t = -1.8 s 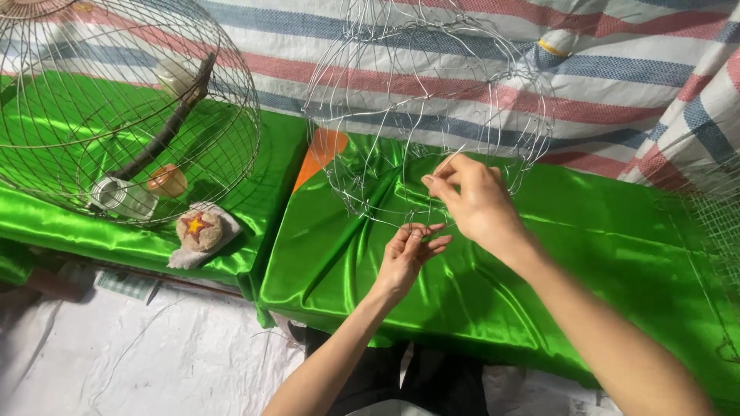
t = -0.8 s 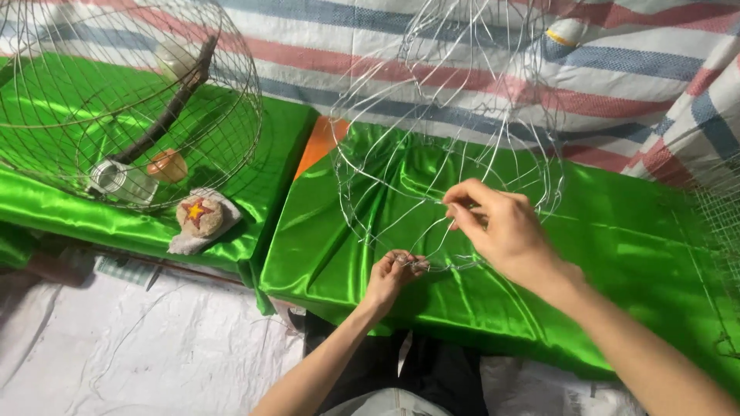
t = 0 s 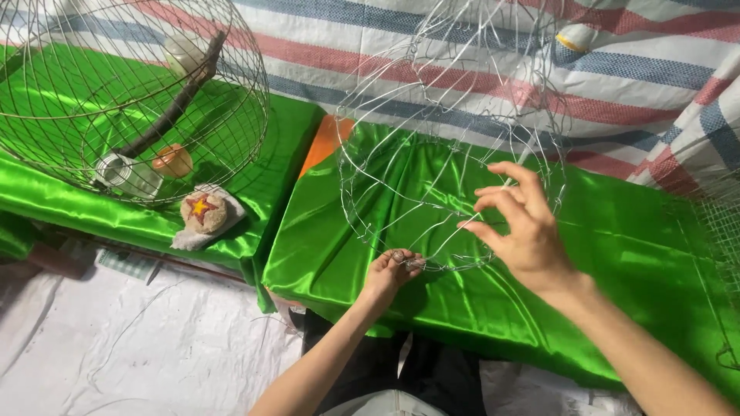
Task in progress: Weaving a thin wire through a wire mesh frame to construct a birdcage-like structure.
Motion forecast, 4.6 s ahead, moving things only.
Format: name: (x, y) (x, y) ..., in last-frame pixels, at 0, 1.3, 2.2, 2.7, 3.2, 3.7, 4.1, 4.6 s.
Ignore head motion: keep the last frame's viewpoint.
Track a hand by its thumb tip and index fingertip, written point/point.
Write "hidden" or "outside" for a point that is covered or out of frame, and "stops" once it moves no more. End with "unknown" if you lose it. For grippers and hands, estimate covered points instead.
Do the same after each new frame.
silver wire cage frame: (453, 141) (441, 131) (443, 132) (451, 131) (447, 135) stops
thin silver wire strand: (491, 202) (454, 185) (460, 166) (471, 139) (465, 115) (476, 105) (485, 116) (488, 123)
left hand: (398, 251)/(406, 252) (383, 264)/(383, 248) (387, 245)/(398, 241) (401, 247)/(413, 251) (398, 249)/(409, 257) (399, 251)/(407, 258) (395, 257)/(407, 255) (365, 250)/(360, 241)
right hand: (465, 218)/(480, 207) (449, 197)/(446, 194) (446, 187)/(445, 175) (435, 171)/(464, 167) (431, 140)/(453, 158) (439, 128)/(459, 151) (443, 147)/(470, 167) (433, 161)/(460, 172)

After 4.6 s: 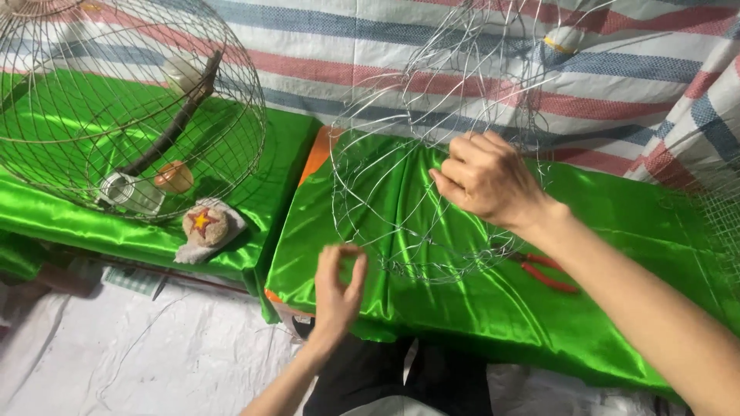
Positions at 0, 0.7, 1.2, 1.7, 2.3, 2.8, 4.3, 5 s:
silver wire cage frame: (439, 144) (440, 144) (439, 143) (441, 142) (438, 142) (437, 143) (450, 116) (445, 100)
thin silver wire strand: (482, 129) (480, 124) (477, 123) (474, 121) (475, 125) (482, 128) (459, 118) (456, 83)
left hand: (367, 259)/(362, 250) (399, 218)/(384, 207) (399, 217)/(374, 197) (402, 222)/(383, 207) (418, 231)/(418, 217) (420, 250)/(430, 218) (450, 133)/(442, 144) (463, 85)/(453, 100)
right hand: (430, 169)/(458, 179) (430, 163)/(457, 175) (431, 165)/(458, 175) (429, 168)/(460, 180) (437, 162)/(462, 174) (446, 166)/(471, 178) (423, 256)/(424, 239) (411, 221)/(414, 213)

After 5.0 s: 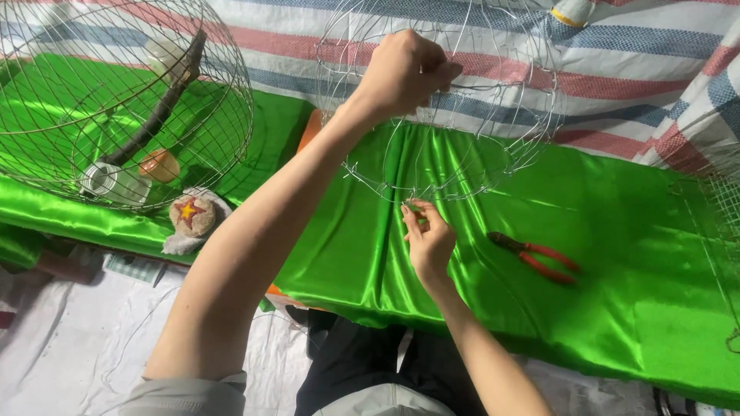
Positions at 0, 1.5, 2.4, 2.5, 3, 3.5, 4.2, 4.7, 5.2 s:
silver wire cage frame: (437, 83) (435, 83) (440, 91) (441, 91) (436, 92) (436, 92) (440, 94) (443, 92) (449, 96)
thin silver wire strand: (449, 64) (450, 59) (464, 69) (465, 70) (453, 72) (444, 69) (459, 74) (465, 80) (476, 88)
left hand: (454, 66)/(445, 82) (453, 60)/(445, 79) (461, 78)/(456, 95) (461, 80)/(457, 97) (450, 79)/(444, 100) (443, 78)/(438, 99) (458, 81)/(456, 99) (462, 95)/(462, 104) (469, 103)/(468, 108)
right hand: (405, 210)/(409, 202) (424, 212)/(417, 205) (426, 215)/(423, 211) (429, 214)/(428, 213) (437, 213)/(436, 210) (451, 208)/(442, 205) (433, 219)/(422, 209) (427, 222)/(425, 206) (431, 223)/(428, 209)

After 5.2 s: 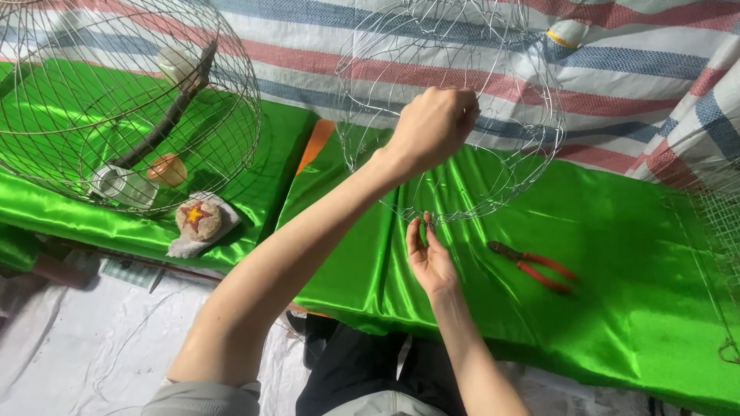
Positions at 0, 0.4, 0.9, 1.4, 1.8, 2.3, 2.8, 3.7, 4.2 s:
thin silver wire strand: (476, 99) (477, 99) (471, 84) (458, 78) (463, 83) (455, 82) (455, 80) (458, 78) (463, 79)
left hand: (471, 113)/(470, 118) (467, 113)/(469, 118) (464, 92)/(469, 102) (452, 89)/(459, 92) (455, 93)/(457, 101) (446, 92)/(449, 101) (446, 93)/(452, 99) (454, 88)/(454, 98) (462, 85)/(460, 92)
right hand: (431, 229)/(428, 215) (427, 231)/(427, 214) (429, 228)/(428, 218) (429, 222)/(428, 213) (424, 227)/(425, 222) (437, 225)/(439, 220) (433, 224)/(429, 215) (431, 224)/(427, 215) (495, 266)/(498, 250)

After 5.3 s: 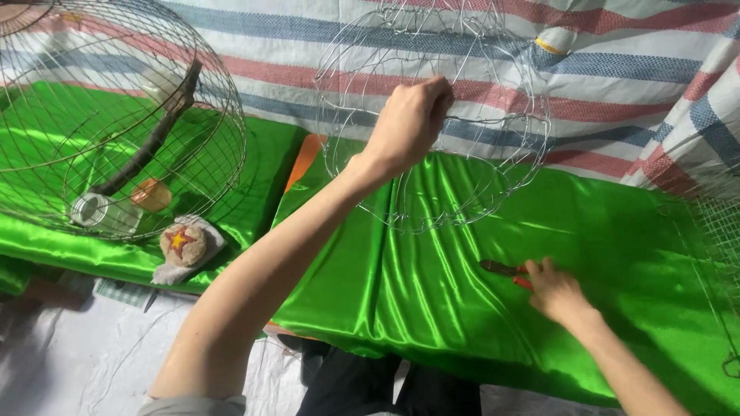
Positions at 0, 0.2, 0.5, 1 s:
silver wire cage frame: (434, 116) (432, 115) (432, 109) (435, 99)
thin silver wire strand: (450, 87) (453, 86) (455, 75) (451, 49)
red-handled pliers: (523, 276) (519, 276) (458, 268) (428, 247)
left hand: (440, 99)/(448, 108) (450, 99)/(452, 104) (446, 82)/(452, 94) (445, 55)/(451, 66)
right hand: (543, 288)/(533, 270) (541, 286)/(535, 273) (469, 270)/(466, 264) (421, 261)/(431, 240)

